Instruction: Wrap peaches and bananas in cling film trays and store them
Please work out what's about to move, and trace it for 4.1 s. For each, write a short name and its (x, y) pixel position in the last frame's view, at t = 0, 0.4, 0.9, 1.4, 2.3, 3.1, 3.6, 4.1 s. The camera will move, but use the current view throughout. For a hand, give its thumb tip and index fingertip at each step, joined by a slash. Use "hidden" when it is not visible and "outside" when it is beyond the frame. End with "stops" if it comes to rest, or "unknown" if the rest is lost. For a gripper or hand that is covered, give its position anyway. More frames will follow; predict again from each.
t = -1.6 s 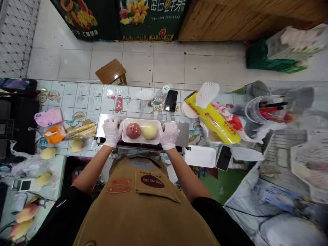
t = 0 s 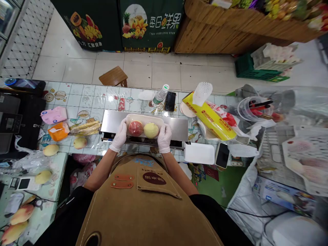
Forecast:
wrapped tray of two peaches: (143, 128) (144, 132) (144, 148) (142, 158) (142, 156) (142, 157) (142, 158) hidden
left hand: (125, 122)/(131, 119) (128, 126)/(133, 127) (130, 139)/(130, 140) (126, 150)/(127, 150) (125, 150)/(124, 152) (153, 145)/(152, 146) (130, 142)/(126, 147) (129, 151)/(132, 154)
right hand: (164, 125)/(160, 127) (162, 126)/(157, 127) (162, 141)/(158, 144) (158, 153)/(155, 155) (158, 147)/(150, 150) (156, 145)/(150, 146) (155, 148)/(150, 150) unknown

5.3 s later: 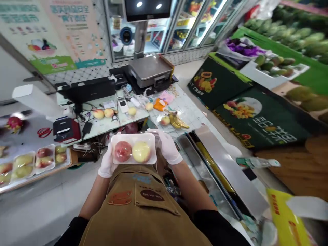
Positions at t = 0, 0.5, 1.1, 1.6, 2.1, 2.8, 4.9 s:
wrapped tray of two peaches: (133, 149) (75, 167) (4, 177) (16, 182) outside (20, 165) hidden
left hand: (111, 141)/(119, 134) (51, 182)/(66, 170) outside outside/(4, 192) outside (12, 177)/(19, 175) unknown
right hand: (156, 130)/(149, 131) (84, 152)/(81, 145) (5, 152)/(2, 154) (23, 164)/(26, 162) outside (18, 154)/(19, 156) (161, 206)/(159, 202)

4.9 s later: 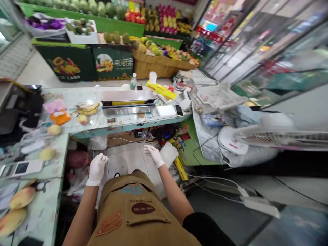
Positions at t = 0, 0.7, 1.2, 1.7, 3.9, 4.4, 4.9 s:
white foam tray: (166, 111) (166, 111) (170, 112) (159, 93) hidden (137, 94) (137, 94)
pale yellow peach: hidden (212, 104) (212, 104) (212, 104) hidden (211, 92) (201, 94)
white foam fruit net: hidden (212, 104) (212, 104) (212, 104) hidden hidden (205, 54)
right hand: (146, 146)/(145, 147) (179, 114)/(179, 114) (179, 114)/(180, 114) (169, 95)/(171, 99) unknown

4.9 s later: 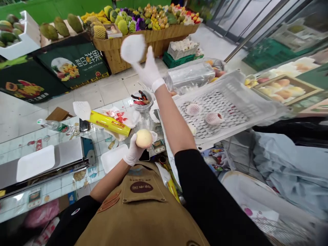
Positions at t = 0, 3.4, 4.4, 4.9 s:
pale yellow peach: (144, 139) (80, 177) (45, 154) (41, 153)
reddish peach: (192, 130) (61, 164) (2, 163) (5, 162)
left hand: (134, 133)/(148, 133) (73, 157)/(89, 155) (31, 162)/(23, 152) (32, 162)/(24, 152)
right hand: (130, 71)/(137, 56) (74, 154)/(79, 155) (44, 160)/(44, 148) (42, 161)/(40, 144)

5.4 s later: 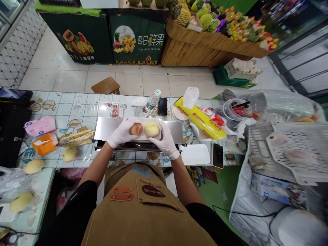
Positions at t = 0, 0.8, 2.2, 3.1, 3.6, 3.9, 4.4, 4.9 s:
sheet of cling film: hidden hidden (142, 147) (145, 159) (154, 177) (153, 158) (150, 121) (146, 123)
left hand: (138, 134)/(142, 125) (128, 126)/(126, 126) (126, 143)/(125, 146) (121, 158)/(119, 166) (109, 182)/(109, 192) (108, 150)/(113, 157) (127, 113)/(128, 121) (126, 110)/(127, 118)
right hand: (149, 138)/(156, 121) (157, 131)/(156, 128) (159, 145)/(159, 149) (170, 161)/(170, 168) (201, 189)/(200, 203) (207, 158)/(198, 168) (185, 108)/(182, 119) (173, 110)/(172, 117)

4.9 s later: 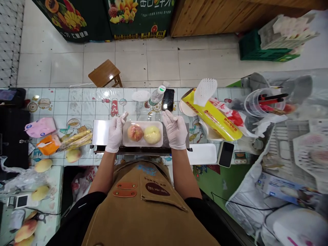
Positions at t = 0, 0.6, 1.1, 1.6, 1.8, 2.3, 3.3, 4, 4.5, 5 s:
pale yellow peach: (152, 135) (152, 135) (152, 135) (152, 135) (152, 135) (152, 135) (152, 135) (152, 135) (151, 137) (150, 142)
reddish peach: (135, 133) (135, 133) (135, 133) (135, 133) (135, 133) (135, 133) (135, 133) (135, 133) (134, 135) (132, 141)
sheet of cling film: (145, 130) (143, 133) (142, 134) (142, 136) (142, 136) (142, 136) (142, 135) (142, 134) (142, 134) (141, 138)
left hand: (120, 116)/(123, 123) (119, 116)/(117, 120) (116, 124)/(114, 128) (121, 138)/(121, 138) (122, 136)/(123, 138) (119, 135)/(119, 141) (117, 129)/(116, 139) (121, 129)/(119, 133) (123, 131)/(126, 132) (121, 133)/(128, 131)
right hand: (178, 113)/(176, 121) (179, 120)/(179, 126) (176, 131)/(181, 134) (170, 138)/(168, 138) (162, 140)/(162, 139) (164, 138)/(164, 147) (167, 128)/(166, 135) (163, 128)/(165, 132) (160, 129)/(157, 127) (158, 130)/(155, 131)

